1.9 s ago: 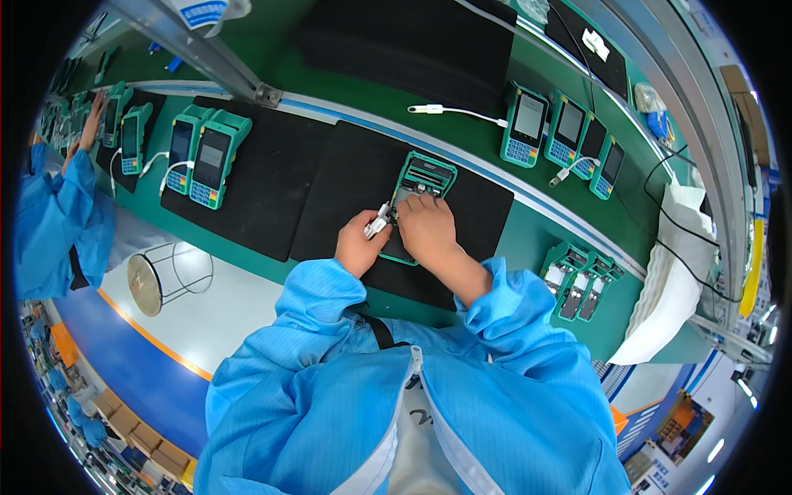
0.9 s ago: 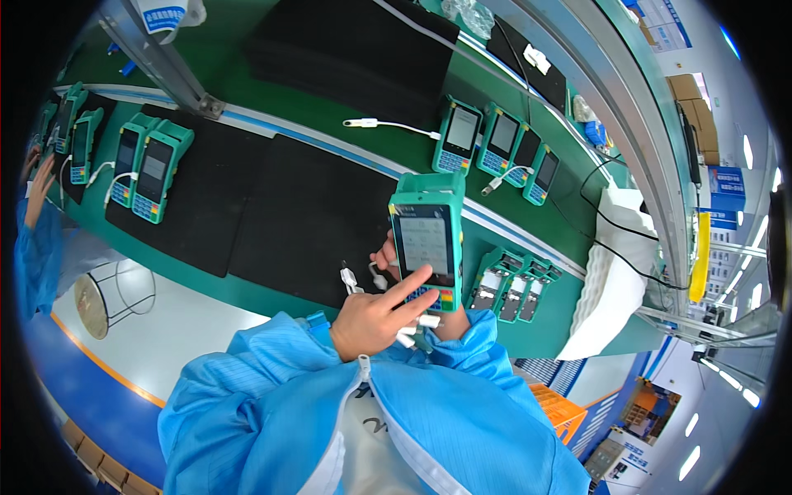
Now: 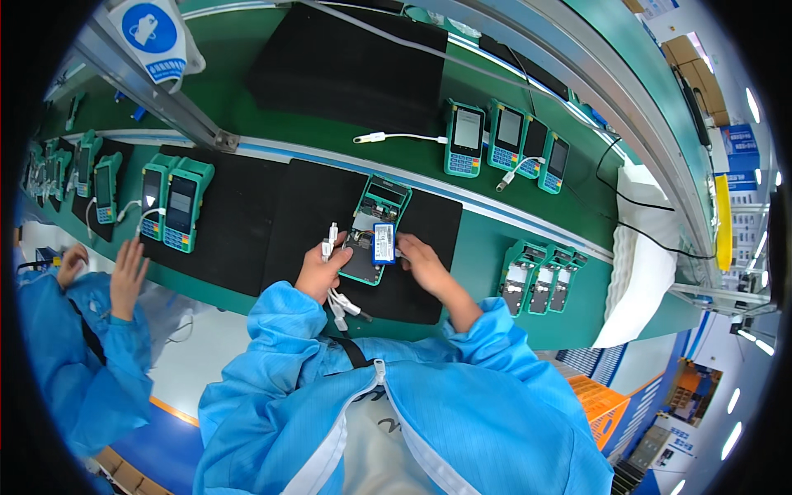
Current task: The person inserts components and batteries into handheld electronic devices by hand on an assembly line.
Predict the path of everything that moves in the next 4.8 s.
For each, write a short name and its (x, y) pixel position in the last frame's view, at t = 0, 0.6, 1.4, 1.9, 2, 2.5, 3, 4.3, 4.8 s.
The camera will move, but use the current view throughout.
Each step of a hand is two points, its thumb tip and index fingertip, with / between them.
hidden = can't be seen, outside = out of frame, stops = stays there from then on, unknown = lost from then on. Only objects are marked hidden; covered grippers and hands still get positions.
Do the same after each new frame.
green handheld terminal with open back: (375, 230) (371, 232) (374, 225) (379, 234) (378, 235) (374, 235) (378, 237) (394, 237) (392, 239)
bunch of short white cables: (334, 278) (311, 284) (93, 267) (90, 272) (88, 269) (97, 272) (46, 240) stops
short white adapter cable: (402, 259) (408, 276) hidden hidden hidden hidden hidden hidden hidden
left hand: (354, 253)/(352, 240) (306, 251)/(316, 258) (78, 239)/(95, 247) (148, 209)/(153, 179) (149, 207)/(155, 179) (188, 246)/(188, 225) (188, 248)/(198, 224) (372, 271)/(372, 243) (370, 275)/(362, 231)
right hand: (398, 248)/(395, 241) (399, 250)/(386, 253) (363, 237)/(364, 227) (366, 250)/(371, 247) (365, 251)/(371, 248) (361, 250)/(370, 248) (366, 250)/(372, 249) (376, 253)/(378, 253) (379, 254)/(383, 256)

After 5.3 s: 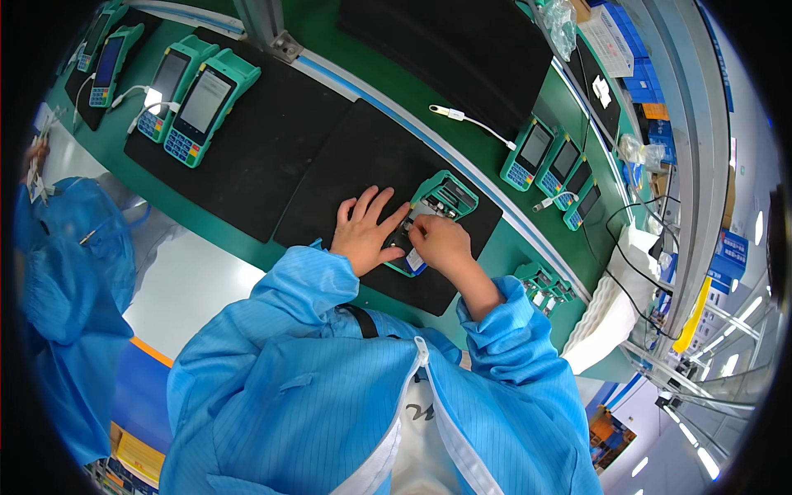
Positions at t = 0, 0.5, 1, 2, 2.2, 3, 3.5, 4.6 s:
green handheld terminal with open back: (429, 220) (431, 222) (433, 219) (434, 223) (434, 224) (430, 221) (449, 302) (495, 411)
green handheld terminal with white cable: (209, 109) (209, 109) (209, 109) (247, 107) (237, 115) stops
left hand: (398, 253)/(408, 207) (400, 246)/(404, 199) (257, 213)/(255, 193) (257, 154)/(204, 114) (229, 133)/(175, 100) (158, 106)/(126, 90) (402, 341)/(413, 270) (473, 426)/(485, 407)
right hand: (415, 231)/(417, 232) (420, 231)/(421, 230) (399, 224)/(426, 213) unknown

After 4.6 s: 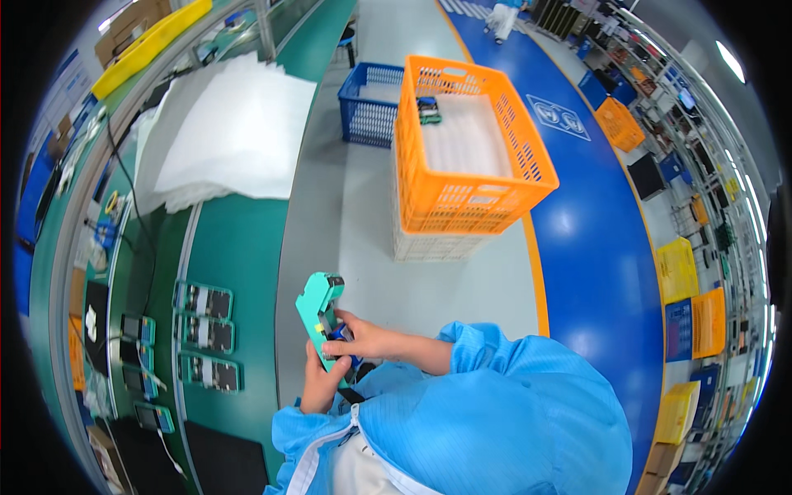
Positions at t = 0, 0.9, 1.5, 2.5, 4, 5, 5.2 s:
green handheld terminal with open back: (322, 324) (458, 121) (447, 119) hidden hidden hidden hidden
black rectangular mat: (229, 460) (229, 460) (229, 460) (229, 460) (224, 451) (197, 420) (155, 413)
left hand: (346, 362)/(329, 333) (362, 266)/(355, 267) (388, 265)/(379, 266) (414, 316)/(403, 324) outside unknown
right hand: (327, 348)/(327, 313) (468, 130)/(464, 117) (447, 122)/(441, 116) (403, 197)/(406, 176) (263, 457)/(253, 440) (258, 418)/(252, 410) (195, 422)/(194, 417)

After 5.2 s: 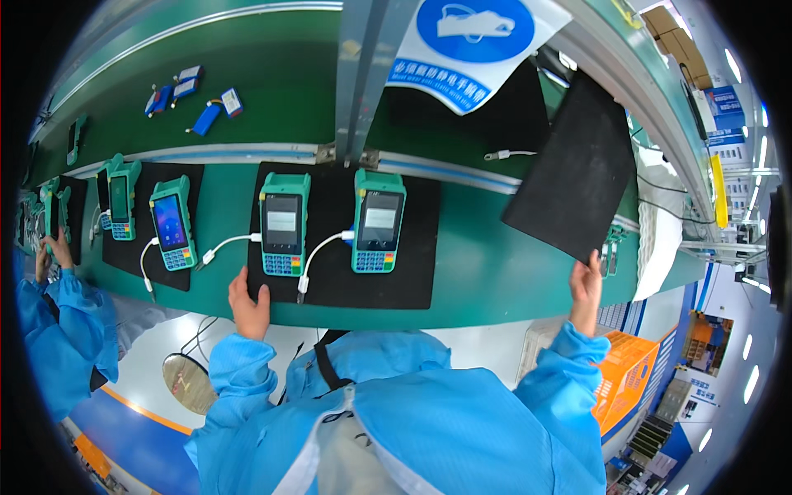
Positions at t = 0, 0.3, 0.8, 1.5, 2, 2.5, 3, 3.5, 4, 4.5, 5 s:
black rectangular mat: (575, 173) (568, 197) (492, 95) (492, 95) (492, 95) (492, 95) (492, 95) (492, 95) (492, 95) (492, 95) hidden
black rectangular mat: (344, 238) (349, 238) (351, 236) (350, 235) (389, 244) (472, 249) (471, 254) (471, 254) (471, 254) (471, 254) hidden
green handheld terminal with white cable: (377, 223) (377, 223) (377, 223) (382, 219) (430, 232) (516, 252) (513, 263) stops
green handheld terminal with white cable: (283, 225) (283, 225) (283, 225) (289, 220) (345, 231) (459, 231) (450, 242) (450, 242) (450, 242) (450, 242) hidden
black rectangular mat: (153, 226) (153, 226) (153, 226) (153, 226) (153, 226) (153, 226) (153, 226) (162, 219) (158, 225) (197, 228) (288, 239)
green handheld terminal with white cable: (173, 224) (173, 224) (173, 224) (173, 224) (173, 224) (173, 224) (173, 224) (182, 214) (149, 212) (190, 214) (296, 231)
green handheld terminal with white cable: (123, 200) (123, 200) (123, 200) (123, 200) (123, 200) (123, 200) (123, 200) (132, 196) (126, 202) (158, 206) (243, 212)
green handheld terminal with white cable: (106, 193) (106, 193) (106, 193) (106, 193) (106, 193) (106, 193) (106, 193) (111, 190) (106, 196) (132, 203) (204, 201)
left hand: (262, 289)/(244, 268) (264, 292)/(243, 269) (263, 290)/(242, 270) (267, 273)/(251, 257) (312, 292)/(299, 267) (402, 288)/(397, 254) (151, 275)/(143, 261) (125, 236)/(118, 225) (129, 237)/(122, 221) (157, 256)/(150, 234) (218, 260)/(208, 233)
right hand: (596, 253)/(592, 248) (577, 258)/(574, 250) (568, 157)/(566, 154) (537, 163)/(542, 161) (484, 266)/(481, 262) (548, 274)/(552, 272) (235, 242)/(237, 233) (218, 219)/(225, 213) (210, 216)/(220, 197) (280, 237)/(295, 231) (379, 258)/(392, 250)

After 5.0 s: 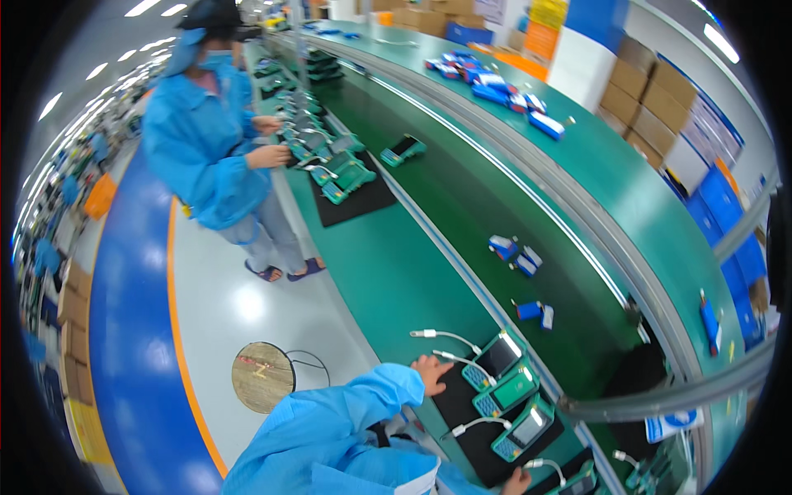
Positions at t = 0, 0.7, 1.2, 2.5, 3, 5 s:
green handheld terminal with white cable: (525, 429) (513, 443) hidden hidden hidden hidden
green handheld terminal with white cable: (494, 360) (482, 372) hidden hidden hidden hidden
left hand: (443, 388)/(452, 365) (273, 451)/(273, 449) (222, 484)/(223, 482) (124, 300)/(126, 300) (126, 262)/(128, 265) (147, 198)/(147, 201)
right hand: (519, 469)/(525, 469) (366, 443)/(371, 440) (286, 421)/(292, 422) (178, 292)/(181, 294) (161, 217)/(163, 218) (187, 189)/(192, 196)

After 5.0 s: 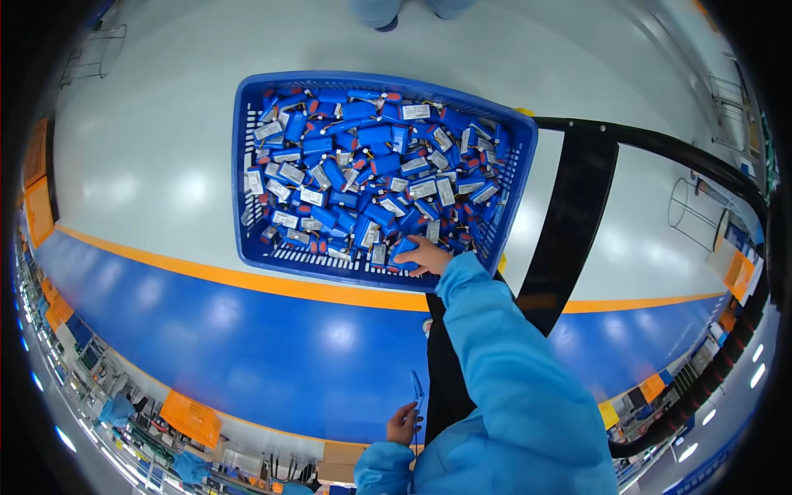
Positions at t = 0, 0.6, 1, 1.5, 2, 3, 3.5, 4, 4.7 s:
handful of blue batteries: (405, 254) (476, 285) (486, 334) (479, 358) (489, 389) (514, 431) (583, 448) (642, 413) (668, 387)
handful of blue batteries: hidden hidden (402, 231) (397, 219) (391, 220) (434, 342) (459, 412) (631, 348) (700, 298)
left hand: (413, 410)/(415, 404) (394, 313)/(389, 295) (431, 256)/(408, 229) (414, 239)/(409, 228) (399, 239)/(391, 221) (388, 283)/(371, 252) (527, 355)/(512, 334) (642, 321)/(644, 304) (700, 302)/(700, 292)
right hand: (395, 259)/(400, 240) (498, 285)/(475, 263) (509, 335)/(489, 316) (498, 357)/(480, 334) (496, 390)/(481, 371) (519, 435)/(508, 417) (596, 445)/(585, 445) (646, 414)/(647, 407) (667, 392)/(669, 386)

